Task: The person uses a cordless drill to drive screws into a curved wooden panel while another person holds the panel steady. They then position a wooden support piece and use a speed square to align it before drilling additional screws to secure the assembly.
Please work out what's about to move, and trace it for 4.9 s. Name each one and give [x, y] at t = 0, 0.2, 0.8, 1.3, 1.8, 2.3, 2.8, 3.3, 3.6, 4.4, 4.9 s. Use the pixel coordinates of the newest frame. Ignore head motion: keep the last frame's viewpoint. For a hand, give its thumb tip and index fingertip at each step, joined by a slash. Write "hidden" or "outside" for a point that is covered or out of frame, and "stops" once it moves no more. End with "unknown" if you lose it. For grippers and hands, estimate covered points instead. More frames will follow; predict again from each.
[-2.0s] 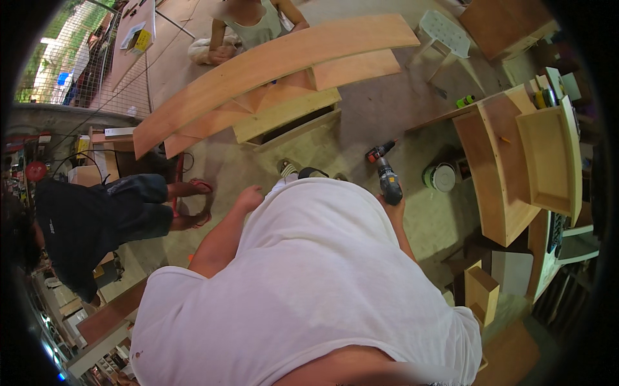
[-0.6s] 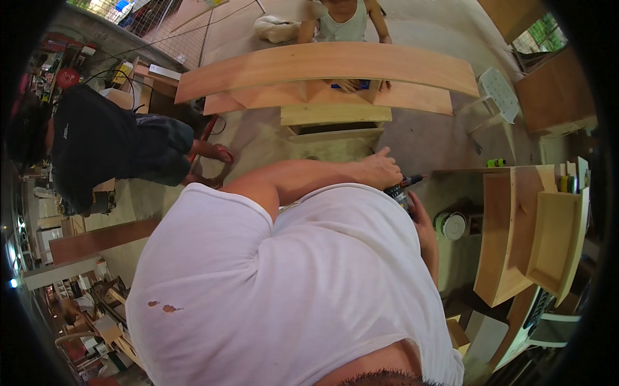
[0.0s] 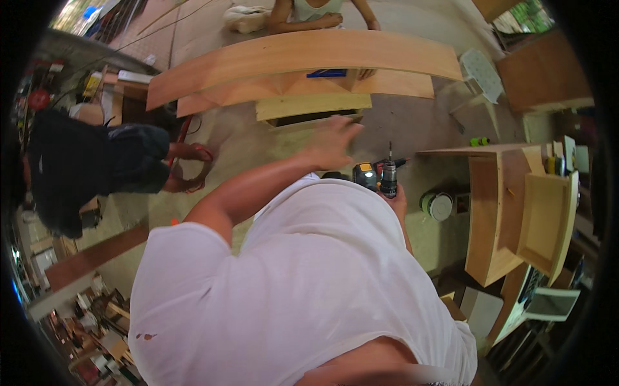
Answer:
black and yellow cordless drill: [381, 179] [392, 187] [392, 159] [392, 145] [390, 147] [397, 148] [396, 151] [397, 152] [396, 153] [395, 155] [390, 170]
left hand: [349, 158]/[357, 126] [290, 163]/[285, 157] [296, 153]/[287, 136] [310, 77]/[309, 54] [311, 60]/[311, 46] [310, 61]/[312, 49] [303, 63]/[305, 50] [308, 69]/[305, 55] [314, 76]/[308, 63] [273, 146]/[265, 140] [353, 79]/[349, 63]
right hand: [377, 192]/[389, 184] [390, 193]/[399, 192] [387, 156]/[394, 163] [386, 141]/[395, 150] [386, 143]/[395, 151] [389, 148]/[406, 151] [386, 151]/[401, 154] [387, 151]/[401, 154] [387, 152]/[402, 154] [388, 153]/[403, 156] [399, 109]/[407, 103]

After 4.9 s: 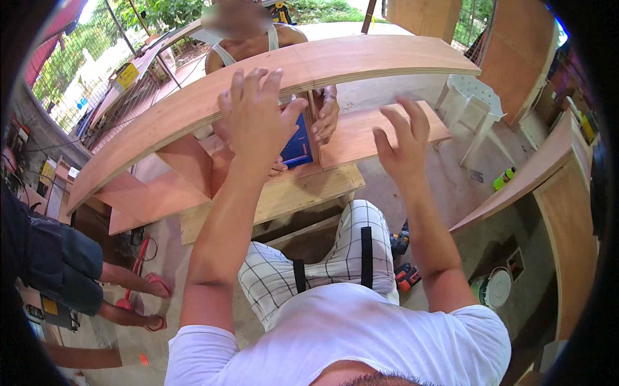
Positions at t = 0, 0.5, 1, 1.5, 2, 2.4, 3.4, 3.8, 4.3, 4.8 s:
left hand: [294, 100]/[277, 74] [306, 93]/[290, 76] [310, 91]/[290, 75] [311, 89]/[288, 72] [307, 97]/[286, 72] [307, 97]/[283, 75] [312, 92]/[281, 74] [303, 85]/[282, 75] [304, 84]/[286, 78] [304, 90]/[285, 77]
right hand: [380, 129]/[384, 109] [341, 73]/[330, 58] [335, 80]/[330, 59] [335, 81]/[333, 62] [340, 79]/[342, 55] [333, 79]/[330, 65] [331, 86]/[329, 69] [318, 85]/[317, 70] stops

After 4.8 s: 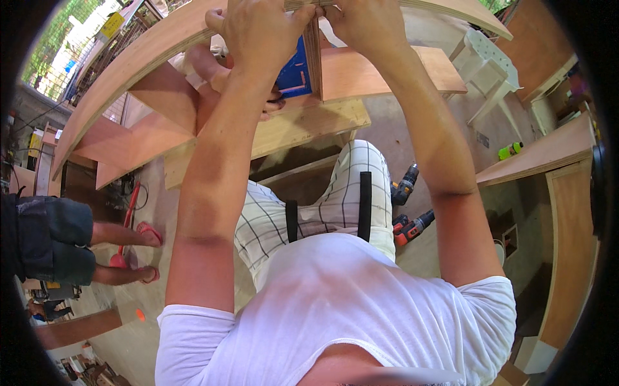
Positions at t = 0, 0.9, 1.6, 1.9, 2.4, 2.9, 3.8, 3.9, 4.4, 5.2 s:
left hand: [305, 10]/outside [310, 16]/outside [313, 18]/outside [326, 17]/outside [322, 14]/outside [309, 12]/outside [315, 35]/outside [302, 56]/[258, 14] [220, 233]/[220, 236] [261, 15]/outside
right hand: [327, 7]/outside [335, 12]/outside [333, 6]/outside [369, 5]/outside outside outside outside outside [379, 80]/[385, 59] outside

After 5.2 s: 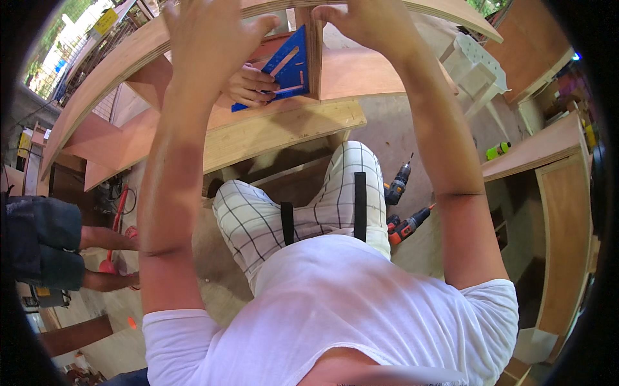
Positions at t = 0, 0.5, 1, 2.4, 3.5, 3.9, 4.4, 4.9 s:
left hand: [268, 12]/outside [266, 4]/outside [256, 2]/outside [277, 26]/[267, 9] [335, 30]/outside [334, 27]/outside [323, 33]/[284, 3] [315, 35]/[283, 1]
right hand: outside [326, 9]/outside [321, 11]/outside [324, 15]/outside [336, 12]/outside [336, 16]/outside [347, 133]/[358, 112] [298, 198]/[298, 189]

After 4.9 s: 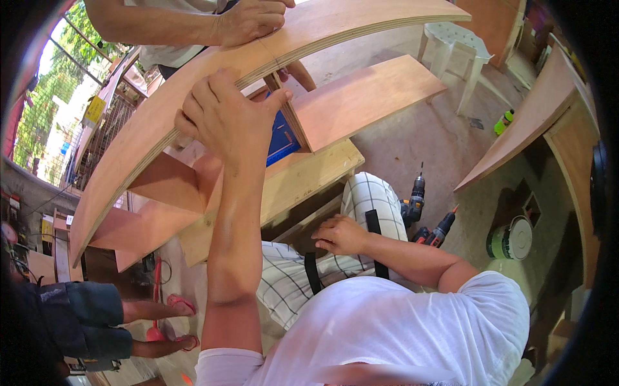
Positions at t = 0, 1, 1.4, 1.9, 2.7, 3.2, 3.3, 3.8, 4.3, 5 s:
orange and black cordless drill: [436, 234] [436, 234] [436, 234] [436, 234] [436, 234] [436, 234] [436, 234] [436, 234] [434, 239] [510, 177]
left hand: [278, 93]/[231, 74] [269, 98]/[214, 81] [276, 90]/[223, 75] [276, 90]/[227, 80] [283, 85]/[236, 78] [279, 88]/[230, 79] [272, 88]/[222, 80] [261, 88]/[203, 68] [275, 92]/[217, 77] [281, 89]/[234, 77]
right hand: [319, 247]/[316, 238] [338, 215]/[339, 214] [332, 228]/[333, 225] [332, 227]/[333, 225] [336, 224]/[336, 221] [333, 226]/[335, 223] [332, 228]/[333, 225] [456, 194]/[468, 186] [432, 231]/[455, 221] [541, 187]/[523, 109]

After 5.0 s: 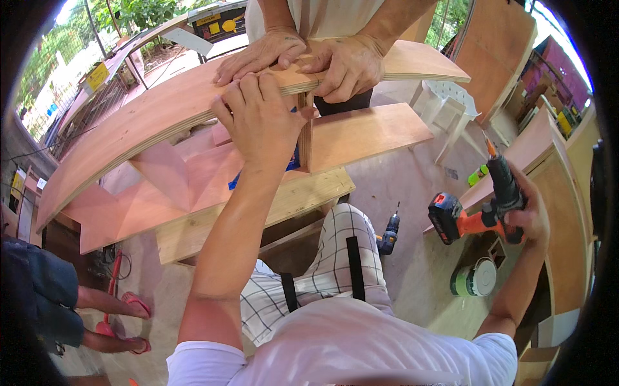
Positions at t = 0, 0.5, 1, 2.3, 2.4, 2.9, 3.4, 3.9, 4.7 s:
black and yellow cordless drill: [389, 235] [389, 235] [389, 235] [389, 235] [389, 235] [394, 239] [518, 196] [502, 209] [154, 40]
orange and black cordless drill: [486, 209] [502, 126] [182, 13] [157, 53] stops
left hand: [304, 108]/[271, 85] [312, 107]/[275, 80] [319, 107]/[279, 77] [300, 107]/[264, 77] [300, 109]/[263, 78] [302, 111]/[273, 85] [307, 111]/[273, 83] [318, 110]/[280, 84] [322, 106]/[285, 79]
right hand: [511, 221]/[501, 161] [532, 105]/[474, 3] outside [435, 188]/[453, 179] [396, 226]/[428, 214] [390, 239]/[411, 221] [539, 198]/[533, 145] [567, 181]/[493, 6] [102, 25]/[115, 24]

